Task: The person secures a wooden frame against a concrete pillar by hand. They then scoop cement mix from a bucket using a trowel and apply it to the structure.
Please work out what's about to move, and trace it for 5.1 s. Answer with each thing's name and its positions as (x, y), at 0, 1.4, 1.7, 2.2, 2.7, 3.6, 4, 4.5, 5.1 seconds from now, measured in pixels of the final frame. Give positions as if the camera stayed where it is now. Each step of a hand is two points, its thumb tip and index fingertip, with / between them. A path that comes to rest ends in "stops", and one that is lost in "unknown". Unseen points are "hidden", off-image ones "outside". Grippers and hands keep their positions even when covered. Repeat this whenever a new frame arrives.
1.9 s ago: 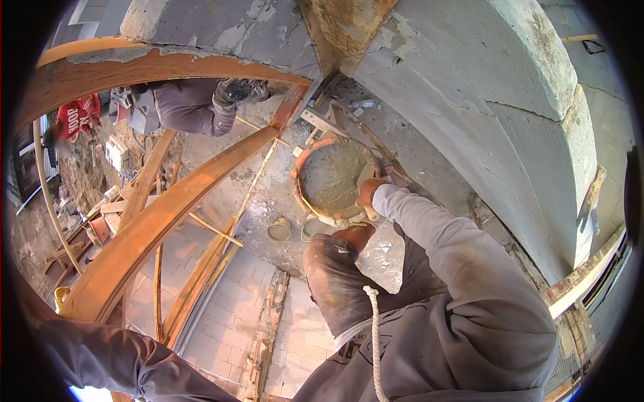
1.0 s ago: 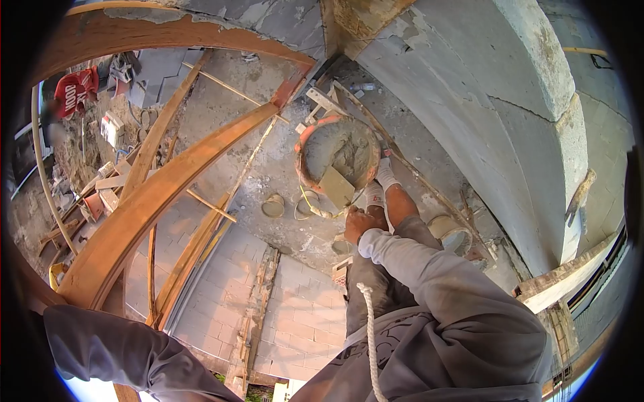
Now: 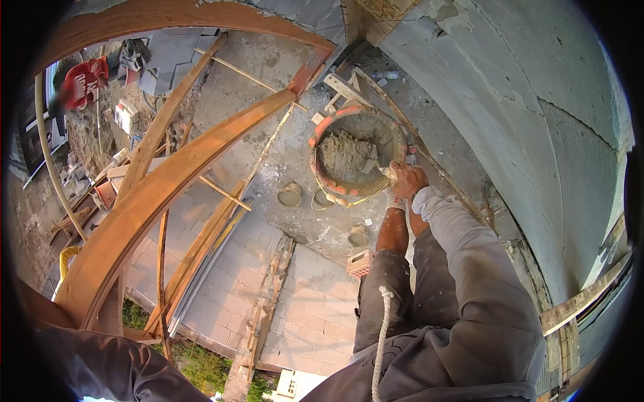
steel trowel with wooden handle: (372, 164) (514, 280) hidden hidden (421, 166) (404, 221) (397, 243) hidden hidden
right hand: (398, 180)/(393, 165) (550, 339)/(581, 292) unknown

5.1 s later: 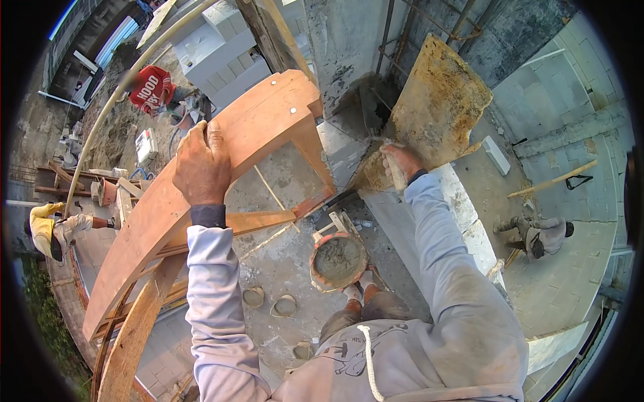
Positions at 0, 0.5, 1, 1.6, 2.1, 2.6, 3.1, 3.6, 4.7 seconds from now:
steel trowel with wooden handle: (373, 135) (372, 205) (361, 258) (348, 266) (357, 269) (383, 214) (371, 151) (371, 155) (377, 147)
left hand: (213, 125)/(201, 124) (209, 130)/(203, 129) (307, 283)/(293, 284) (316, 284)/(317, 287) (310, 285)/(304, 286) (285, 292)/(283, 293) (304, 301)/(305, 300) (307, 288)/(308, 287) (308, 304)/(310, 303)
right hand: (383, 148)/(384, 154) (384, 234)/(390, 222) (367, 267)/(369, 265) (359, 273)/(358, 266) (375, 278)/(374, 269) (409, 234)/(412, 229) (378, 160)/(381, 167) (380, 174)/(383, 178) (394, 175)/(403, 168)

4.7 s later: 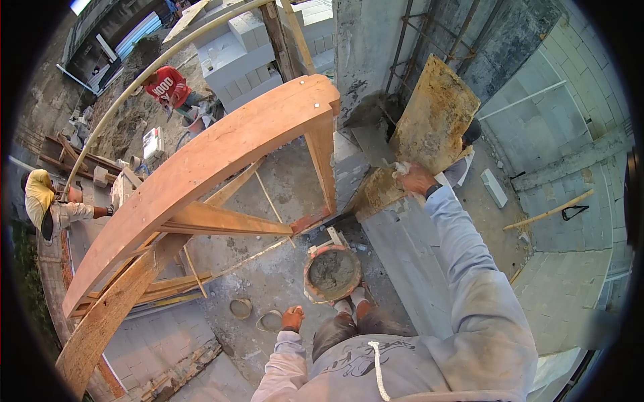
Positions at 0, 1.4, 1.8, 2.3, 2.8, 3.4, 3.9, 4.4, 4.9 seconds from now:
steel trowel with wooden handle: (381, 156) (372, 283) (369, 278) (391, 291) (346, 293) (358, 288) (364, 268) (385, 138) (379, 142)
orange cement bucket with wire handle: (332, 272) (333, 268) (335, 266) (344, 308) (334, 321) (324, 296) (322, 273) (320, 252) (316, 249)
left hand: (300, 307)/(302, 308) (310, 290)/(310, 296) (324, 272)/(325, 276) (310, 301)/(315, 314) (333, 326)/(338, 338) (301, 300)/(314, 313) (298, 283)/(309, 295) (298, 266)/(308, 279) (297, 265)/(305, 277)
right hand: (395, 181)/(404, 177) (380, 300)/(385, 291) (375, 298)/(382, 289) (419, 308)/(422, 296) (360, 304)/(363, 295) (379, 302)/(387, 288) (395, 283)/(397, 270) (394, 157)/(398, 167) (387, 156)/(390, 165)

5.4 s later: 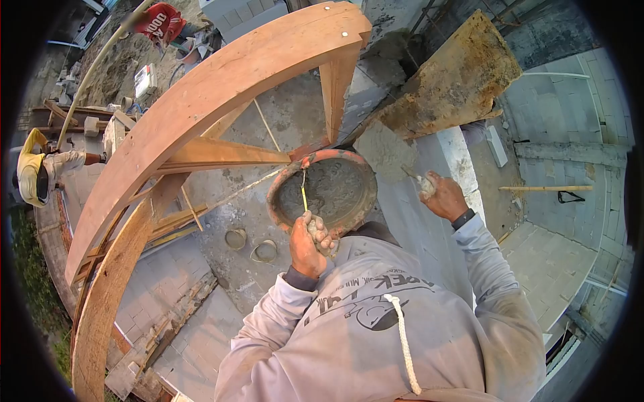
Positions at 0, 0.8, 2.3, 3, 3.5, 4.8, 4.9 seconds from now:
steel trowel with wooden handle: (396, 161) (347, 205) (408, 86) (372, 197) (350, 214) (403, 86) (404, 85)
orange cement bucket with wire handle: (322, 193) (322, 203) (329, 206) (325, 211) (330, 209) (328, 193) (330, 194)
left hand: (306, 212)/(318, 226) (301, 227)/(320, 238) (297, 235)/(314, 244) (324, 236)/(328, 245) (325, 232)/(332, 239) (303, 214)/(308, 223) (305, 215)/(310, 224)
right hand: (421, 190)/(426, 172) (370, 222)/(371, 210) (405, 94)/(404, 102) (394, 214)/(397, 206) (368, 229)/(369, 218) (406, 95)/(406, 102) (407, 97)/(406, 102)

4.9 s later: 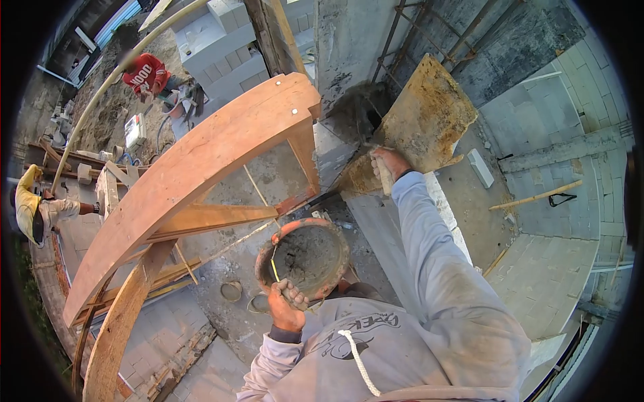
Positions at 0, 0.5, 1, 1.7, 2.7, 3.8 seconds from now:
steel trowel with wooden handle: (368, 141) (361, 220) (325, 250) (335, 264) (369, 155) (362, 144)
orange cement bucket with wire handle: (303, 259) (295, 259) (303, 263) (293, 269) (304, 258) (302, 258)
left hand: (281, 280)/(286, 288) (286, 279)/(291, 286) (316, 279)/(321, 285) (280, 288)/(287, 295) (283, 282)/(289, 290) (284, 279)/(290, 287)
right hand: (372, 152)/(372, 157) (385, 246)/(389, 231) (336, 260)/(337, 258) (363, 276)/(361, 266) (374, 164)/(374, 169) (364, 150)/(362, 154)

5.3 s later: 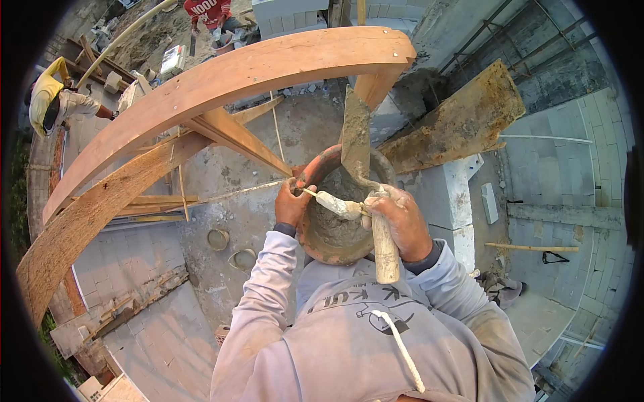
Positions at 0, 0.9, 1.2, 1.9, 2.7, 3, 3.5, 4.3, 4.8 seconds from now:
steel trowel with wooden handle: (360, 166) (392, 143) (398, 141) (301, 186) (351, 93) (398, 199) (358, 221) (423, 146) (418, 122)
orange cement bucket with wire handle: (344, 204) (351, 210) (351, 204) (327, 206) (341, 204) (335, 200) (340, 199) (337, 195) (342, 193)
left hand: (313, 191)/(294, 180) (309, 203)/(296, 211) (313, 219)/(303, 227) (278, 205)/(277, 198) (300, 230)/(298, 229) (302, 229)/(299, 230) (310, 233)/(304, 231) (305, 226)/(302, 226) (310, 221)/(306, 224)
right hand: (374, 200)/(367, 205) (404, 184)/(399, 187) (406, 177)/(401, 177) (345, 239)/(349, 228) (367, 149)/(371, 137) (431, 216)/(432, 210) (377, 231)/(377, 223) (432, 159)/(434, 164) (423, 132)/(423, 137)

